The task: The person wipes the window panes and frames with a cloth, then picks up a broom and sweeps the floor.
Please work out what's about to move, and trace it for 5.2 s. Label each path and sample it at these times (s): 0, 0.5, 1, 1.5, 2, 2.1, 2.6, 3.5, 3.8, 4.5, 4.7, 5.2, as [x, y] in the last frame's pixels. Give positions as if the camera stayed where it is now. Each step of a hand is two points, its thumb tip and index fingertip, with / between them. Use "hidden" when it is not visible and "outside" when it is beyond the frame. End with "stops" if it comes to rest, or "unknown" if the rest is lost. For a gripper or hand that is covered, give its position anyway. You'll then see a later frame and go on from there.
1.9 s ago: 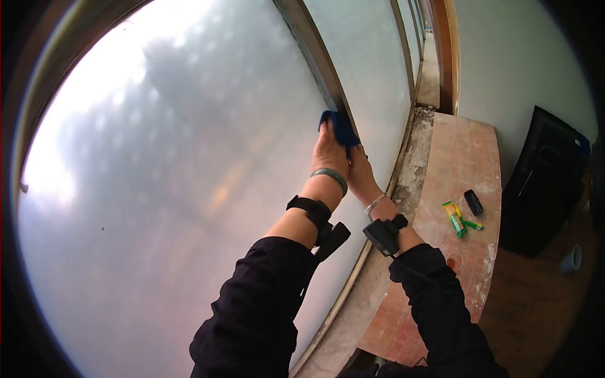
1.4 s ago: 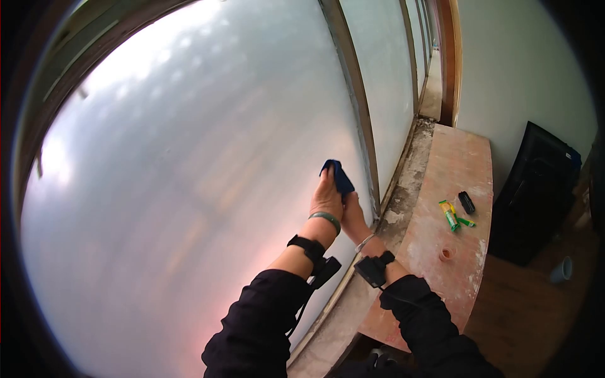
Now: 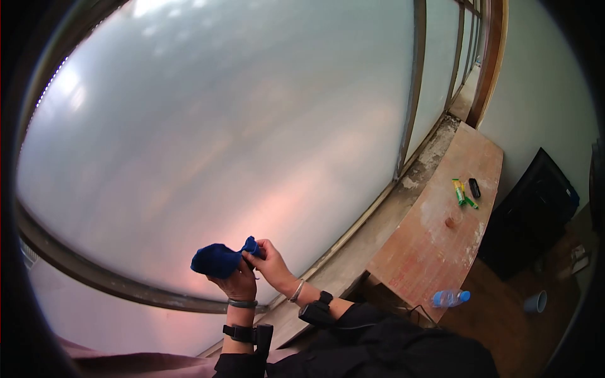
blue cleaning cloth: [221, 259] [359, 91] [401, 43] [359, 186] [400, 136] [402, 137] [391, 174] [298, 276] [274, 297] [264, 290] [284, 263] [334, 299]
left hand: [241, 257]/[230, 250] [362, 110]/[368, 91] [395, 60]/[399, 48] [352, 195]/[357, 182] [394, 145]/[398, 135] [395, 147]/[399, 137] [384, 182]/[387, 174] [290, 285]/[296, 274] [268, 309]/[273, 298] [254, 295]/[254, 292] [264, 270]/[264, 264] [314, 309]/[317, 300]
right hand: [246, 253]/[251, 245] [368, 106]/[369, 98] [409, 57]/[401, 55] [359, 188]/[358, 185] [399, 143]/[395, 145] [401, 145]/[397, 147] [389, 175]/[383, 179] [293, 275]/[290, 275] [267, 300]/[267, 298] [263, 282]/[260, 284] [280, 258]/[273, 260] [336, 296]/[328, 291]

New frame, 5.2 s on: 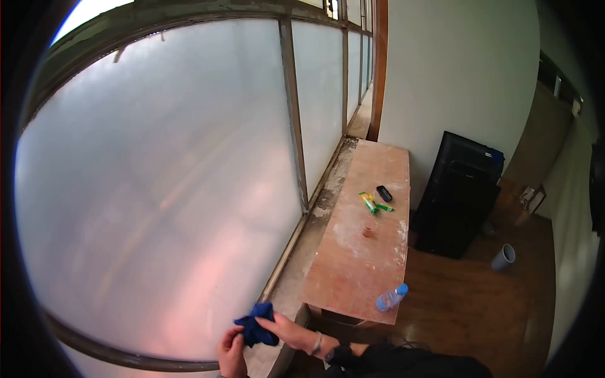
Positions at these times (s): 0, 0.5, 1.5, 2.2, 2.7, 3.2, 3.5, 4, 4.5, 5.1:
blue cleaning cloth: [257, 325] [322, 377] [495, 312] [512, 271] [531, 256] [542, 233] [529, 210] [513, 146] [505, 148] [501, 150]
left hand: [240, 337]/[241, 329] outside [485, 316]/[482, 313] [502, 271]/[501, 268] [528, 248]/[525, 249] [538, 235]/[535, 235] [527, 209]/[524, 210] [510, 151]/[508, 147] [501, 147]/[497, 141] [499, 149]/[496, 148]
right hand: [258, 321]/[252, 320] [326, 371]/[319, 369] [498, 310]/[493, 311] [520, 275]/[515, 274] [534, 264]/[529, 264] [547, 238]/[543, 239] [542, 235]/[539, 236] [537, 207]/[534, 208] [527, 195]/[524, 196] [512, 154]/[509, 156]

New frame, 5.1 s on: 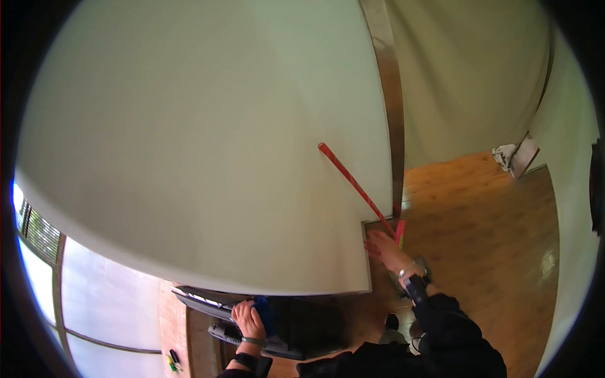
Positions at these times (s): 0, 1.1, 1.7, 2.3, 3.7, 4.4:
blue cleaning cloth: [262, 312] [258, 305] [273, 269] [297, 249] hidden hidden
red broom with pink head: [367, 198] [382, 238] [385, 330] [382, 369] outside outside
left hand: [254, 309]/[253, 304] [250, 301]/[250, 299] [269, 250]/[257, 239] [343, 292]/[337, 278] [451, 348]/[454, 344] [471, 373]/[472, 371]
right hand: [373, 236]/[368, 235] [363, 241]/[365, 238] [378, 339]/[375, 339] outside outside outside

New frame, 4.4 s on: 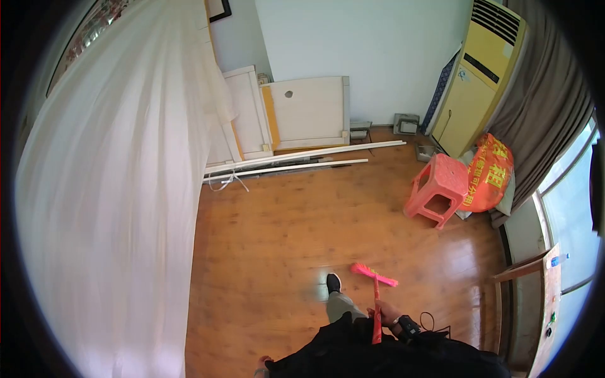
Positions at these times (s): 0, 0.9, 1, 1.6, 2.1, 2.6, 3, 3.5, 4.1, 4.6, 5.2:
red broom with pink head: [377, 301] [379, 261] [379, 251] [350, 153] [335, 84] [339, 86] [330, 82] [317, 88] [329, 82] [369, 66] [380, 75]
left hand: [271, 354]/[269, 352] [266, 259]/[265, 260] [265, 247]/[264, 249] [278, 117]/[278, 111] [327, 68]/[336, 62] [328, 66]/[333, 62] [315, 65]/[315, 62] [298, 72]/[297, 70] [309, 60]/[307, 61] [348, 52]/[347, 52] [365, 64]/[364, 62]
right hand: [376, 300]/[373, 304] [385, 254]/[381, 253] [383, 246]/[380, 243] [352, 149]/[346, 148] [336, 102]/[332, 103] [344, 105]/[341, 106] [338, 99]/[336, 99] [325, 105]/[323, 106] [326, 100]/[325, 100] [373, 80]/[371, 79] [384, 86]/[384, 86]

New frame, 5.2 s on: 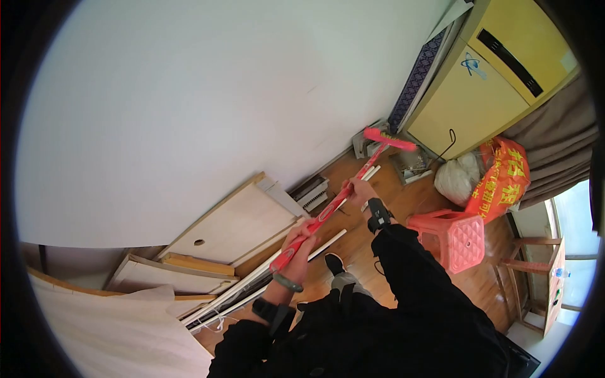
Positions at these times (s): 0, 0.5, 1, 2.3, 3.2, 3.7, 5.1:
red broom with pink head: [344, 195] [328, 228] [350, 200] [295, 288] [238, 355] [237, 342] [224, 320]
left hand: [313, 238]/[309, 235] [280, 296]/[275, 290] [316, 243]/[312, 239] [265, 332]/[266, 330] outside outside [205, 360]/[203, 359]
right hand: [349, 179]/[349, 182] [327, 220]/[327, 223] [358, 185]/[356, 189] [303, 272]/[303, 276] [249, 336]/[249, 339] [251, 316]/[252, 321] [244, 303]/[243, 307]

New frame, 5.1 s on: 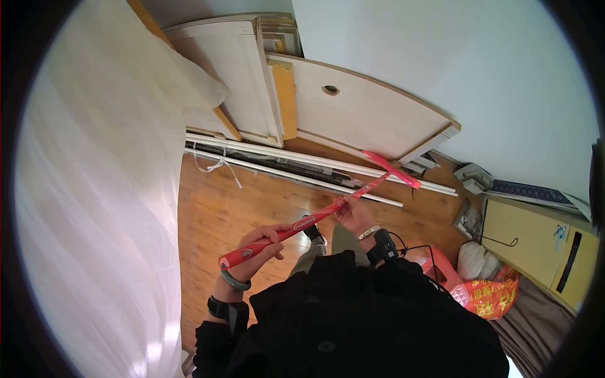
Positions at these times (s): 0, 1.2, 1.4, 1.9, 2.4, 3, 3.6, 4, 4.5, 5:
red broom with pink head: [337, 205] [307, 217] [353, 234] [330, 221] [352, 293] [371, 256] [347, 223] [329, 373] [276, 332] [354, 353]
left hand: [279, 248]/[277, 244] [261, 290]/[253, 286] [298, 285]/[294, 281] [277, 298]/[273, 292] outside outside [293, 361]/[284, 365] unknown
right hand: [345, 197]/[342, 200] [306, 204]/[305, 206] [352, 221]/[351, 224] [330, 201]/[329, 208] [353, 225]/[338, 229] [356, 202]/[343, 205] [339, 180]/[329, 184] [286, 247]/[254, 264] [249, 283]/[228, 294] [339, 296]/[316, 300]

